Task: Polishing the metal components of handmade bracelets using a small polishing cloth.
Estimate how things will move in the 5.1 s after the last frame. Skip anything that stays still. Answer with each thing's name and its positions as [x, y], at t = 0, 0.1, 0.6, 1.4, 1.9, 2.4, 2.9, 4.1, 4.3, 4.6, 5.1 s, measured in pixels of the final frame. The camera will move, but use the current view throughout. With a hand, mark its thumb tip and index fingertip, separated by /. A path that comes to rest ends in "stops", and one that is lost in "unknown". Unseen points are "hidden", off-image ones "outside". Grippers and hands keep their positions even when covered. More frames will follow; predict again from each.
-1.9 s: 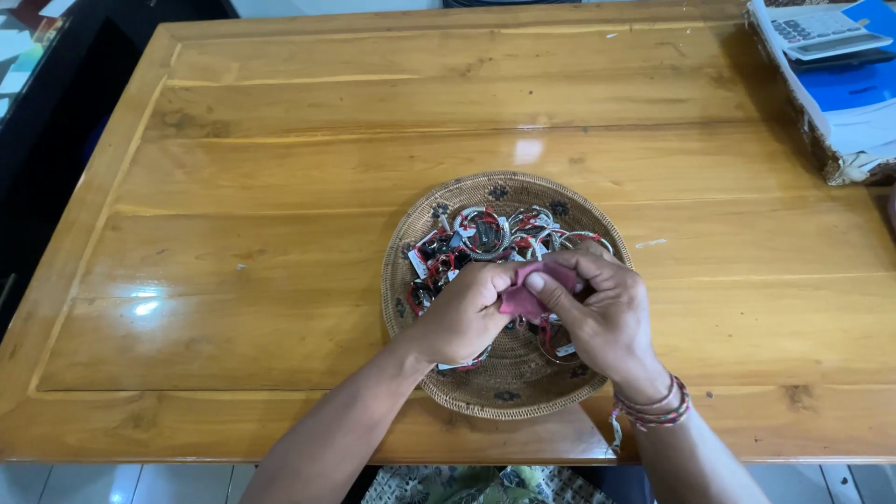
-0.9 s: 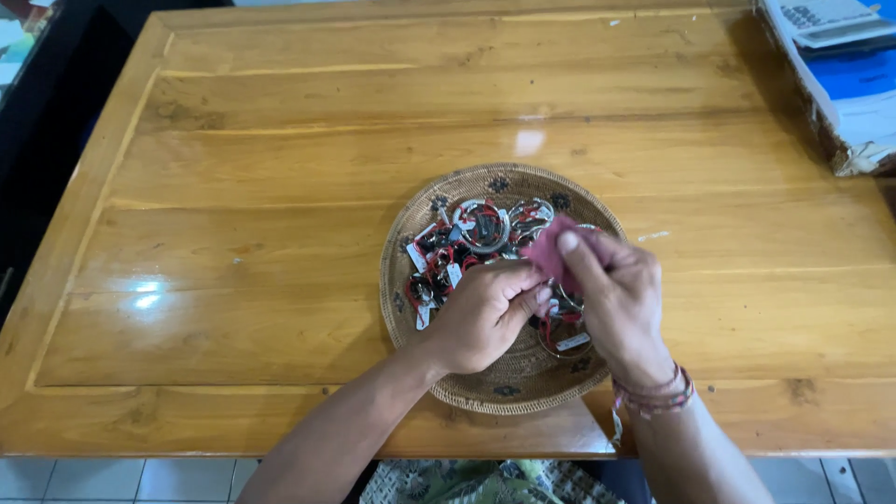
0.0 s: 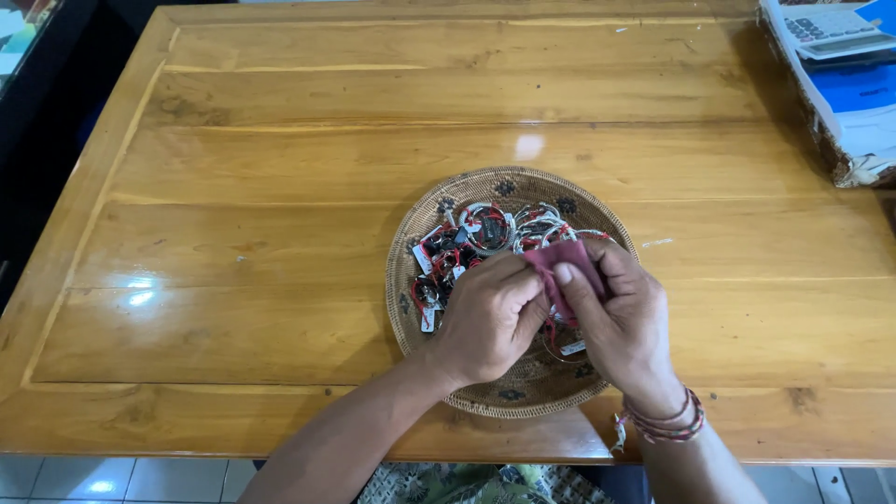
small maroon polishing cloth: [563, 269] [562, 273] [563, 267] [572, 247] [564, 251] [572, 279] [555, 264] [587, 244] [568, 294] [573, 249] [573, 239]
silver bracelet with red cord: [552, 308] [551, 307] [557, 302] [565, 286] [564, 281] [559, 271] [561, 281] [562, 269] [556, 278] [563, 278] [563, 261]
left hand: [555, 280]/[549, 303] [554, 284]/[549, 302] [560, 286]/[546, 309] [559, 290]/[564, 322] [559, 295]/[561, 328] [535, 267]/[561, 282] [539, 274]/[564, 290] [541, 279]/[564, 262] [550, 289]/[562, 278] [552, 286]/[563, 290] [537, 271]/[560, 263]
right hand: [558, 255]/[554, 263] [568, 251]/[562, 276] [579, 238]/[566, 275] [583, 233]/[563, 276] [583, 234]/[566, 278] [570, 271]/[560, 307] [561, 247]/[549, 250] [606, 236]/[571, 210] [544, 295]/[545, 249] [566, 247]/[566, 259] [581, 239]/[561, 218]

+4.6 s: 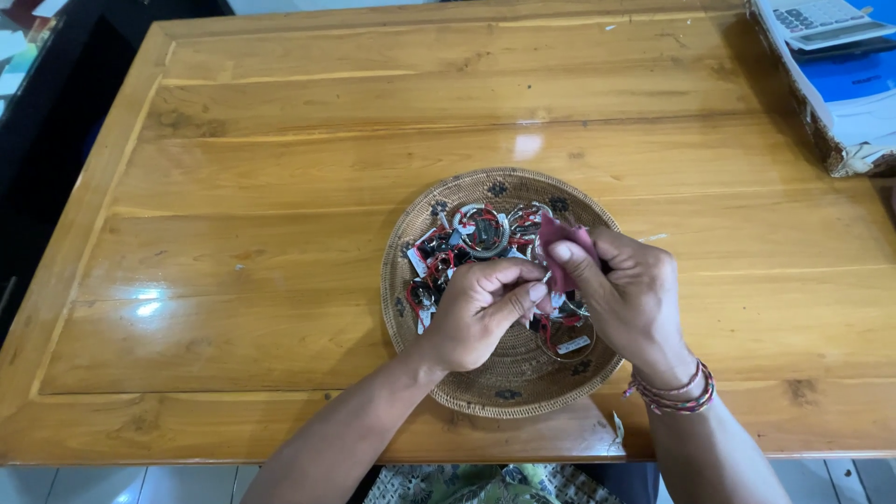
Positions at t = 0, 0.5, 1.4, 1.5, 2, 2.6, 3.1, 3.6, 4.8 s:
small maroon polishing cloth: [564, 251] [562, 241] [568, 262] [579, 246] [545, 271] [539, 274] [553, 262] [558, 270] [564, 271]
silver bracelet with red cord: [554, 280] [554, 263] [556, 269] [550, 261] [557, 268] [546, 287] [563, 293] [544, 292] [554, 303]
left hand: [544, 287]/[556, 291] [529, 273]/[552, 265] [532, 278]/[553, 260] [525, 270]/[540, 253] [537, 280]/[552, 281] [550, 299]/[563, 285] [556, 292]/[564, 301] [544, 283]/[545, 291] [555, 303]/[561, 311]
right hand: [557, 249]/[559, 261] [570, 240]/[550, 221] [564, 263]/[557, 252] [592, 254]/[586, 241] [565, 247]/[551, 245] [561, 252]/[557, 228] [578, 232]/[557, 228] [554, 268]/[562, 214] [569, 280]/[564, 230]

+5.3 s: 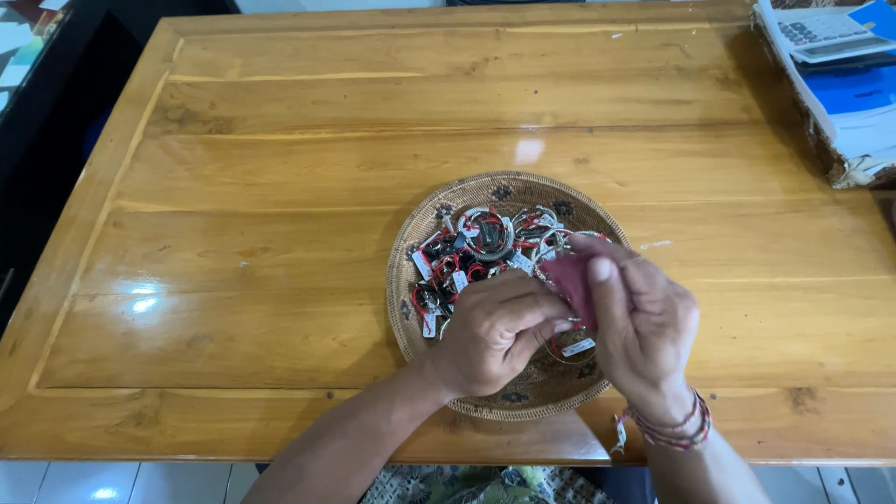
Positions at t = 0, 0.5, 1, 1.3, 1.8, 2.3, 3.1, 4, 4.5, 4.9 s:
small maroon polishing cloth: [574, 284] [555, 302] [573, 262] [568, 273] [568, 278] [580, 280] [571, 289] [577, 292] [551, 296] [550, 299]
silver bracelet with red cord: [570, 316] [561, 293] [563, 292] [565, 304] [560, 260] [575, 259] [566, 261] [567, 261] [538, 286] [539, 288]
left hand: [567, 306]/[578, 319] [548, 309]/[560, 325] [551, 315]/[560, 324] [559, 304]/[566, 314] [546, 294]/[551, 286] [552, 302]/[568, 308] [545, 297]/[558, 306] [558, 298]/[577, 293] [526, 275]/[534, 291] [533, 282]/[539, 301]
right hand: [598, 259]/[569, 238] [559, 295]/[561, 253] [589, 246]/[568, 272] [581, 253]/[561, 273] [572, 285]/[571, 266] [601, 259]/[584, 290] [588, 273]/[566, 318] [588, 277]/[571, 311] [562, 296]/[552, 294] [565, 292]/[552, 283]

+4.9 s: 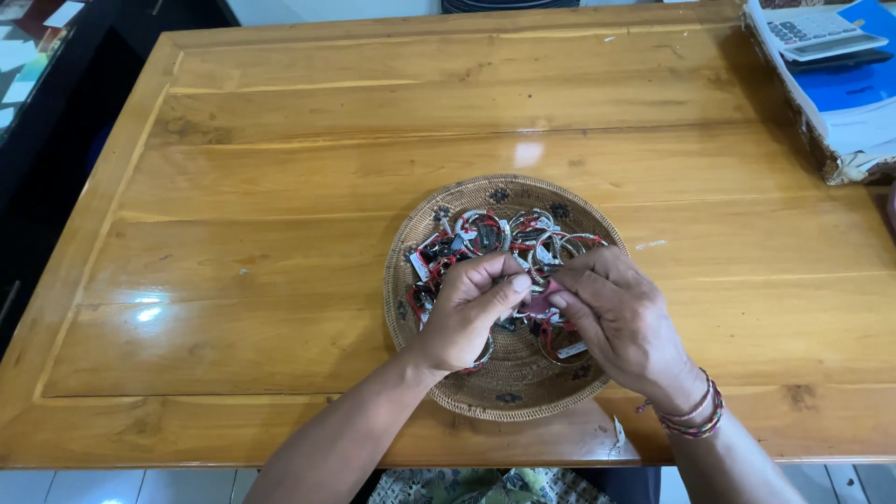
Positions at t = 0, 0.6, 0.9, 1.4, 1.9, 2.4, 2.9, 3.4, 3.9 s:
small maroon polishing cloth: [543, 298] [540, 309] [535, 309] [529, 295] [535, 300] [549, 331] [526, 296] [526, 290] hidden
left hand: [526, 281]/[532, 301] [520, 278]/[524, 299] [517, 279]/[519, 300] [508, 272]/[514, 288] [513, 272]/[514, 297] [537, 293]/[533, 312] [514, 271]/[521, 293] [510, 273]/[517, 290] [522, 276]/[527, 296]
right hand: [557, 291]/[544, 283] [552, 298]/[550, 313] [543, 296]/[543, 322] [537, 286]/[531, 305] [541, 288]/[534, 309] [550, 303]/[556, 341] [536, 288]/[545, 297] [533, 285]/[531, 296] [533, 288]/[533, 293]

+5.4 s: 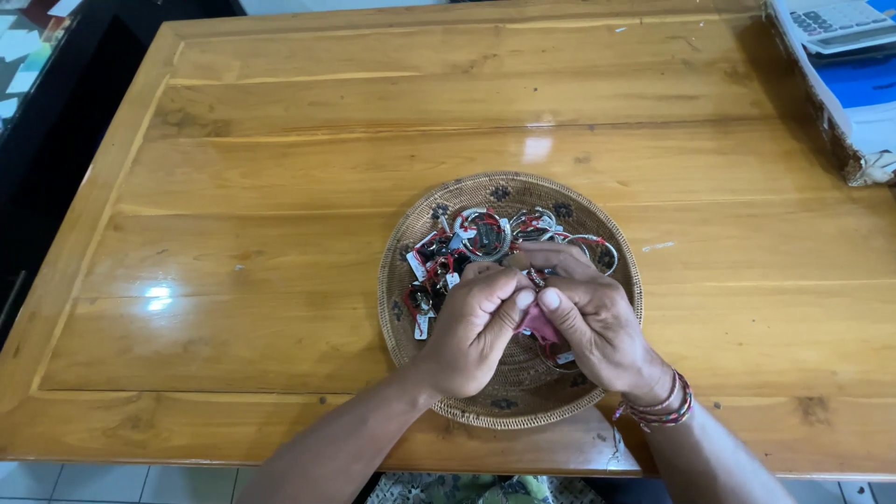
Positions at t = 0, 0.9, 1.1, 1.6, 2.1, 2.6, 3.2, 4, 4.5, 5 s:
small maroon polishing cloth: [539, 322] [532, 311] [534, 313] [542, 298] [528, 299] [537, 302] [555, 282] [542, 291] stops
silver bracelet with red cord: [533, 281] [519, 287] [524, 296] [526, 308] [514, 302] [526, 311] [505, 264] [533, 293] [527, 311] [518, 305]
left hand: [527, 290]/[529, 322] [507, 269]/[518, 291] [524, 277]/[536, 304] [526, 278]/[529, 307] [507, 270]/[512, 300] [522, 286]/[525, 320] [473, 240]/[476, 264] [519, 280]/[526, 311] [517, 281]/[520, 314] [511, 278]/[516, 308]
right hand: [544, 292]/[556, 333] [540, 284]/[533, 326] [539, 292]/[527, 332] [547, 270]/[546, 314] [542, 286]/[545, 302] [547, 284]/[536, 299] [572, 260]/[538, 283] [550, 269]/[559, 273] [558, 282]/[553, 283] [550, 284]/[540, 278]

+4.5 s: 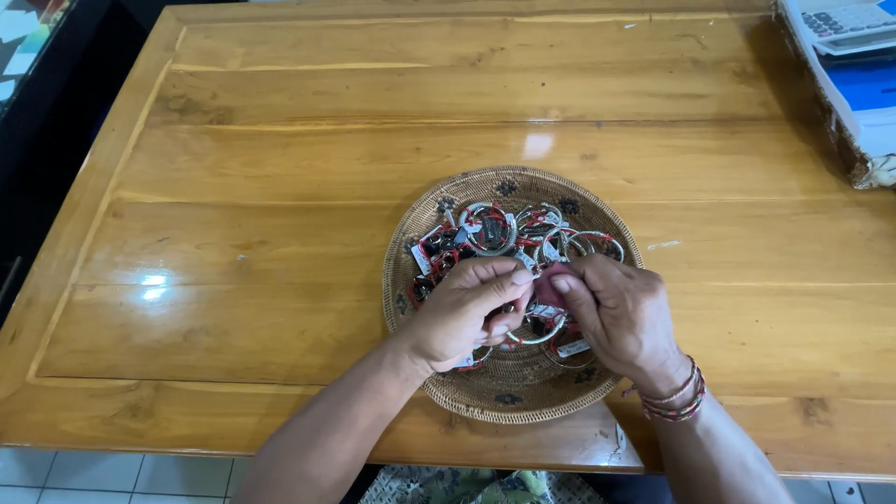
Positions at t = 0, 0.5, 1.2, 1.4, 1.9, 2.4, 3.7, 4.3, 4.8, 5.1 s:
small maroon polishing cloth: [549, 291] [550, 294] [546, 295] [547, 297] [550, 308] [555, 307] [569, 310] [541, 309] [540, 289] [553, 320]
silver bracelet with red cord: [535, 307] [526, 301] [529, 271] [530, 289] [536, 282] [532, 312] [527, 288] [548, 305] [547, 305] [530, 306]
left hand: [525, 277]/[528, 310] [519, 273]/[523, 304] [512, 260]/[520, 290] [521, 268]/[528, 300] [513, 262]/[517, 293] [529, 276]/[526, 312] [514, 278]/[539, 270] [536, 304]/[542, 328] [535, 297]/[554, 324] [539, 296]/[564, 328]
right hand: [566, 279]/[561, 279] [558, 281]/[548, 274] [538, 289]/[527, 291] [558, 267]/[552, 291] [539, 294]/[543, 288] [552, 285]/[562, 285] [571, 269]/[549, 276] [535, 283]/[541, 273] [559, 281]/[562, 280] [563, 284]/[568, 265]

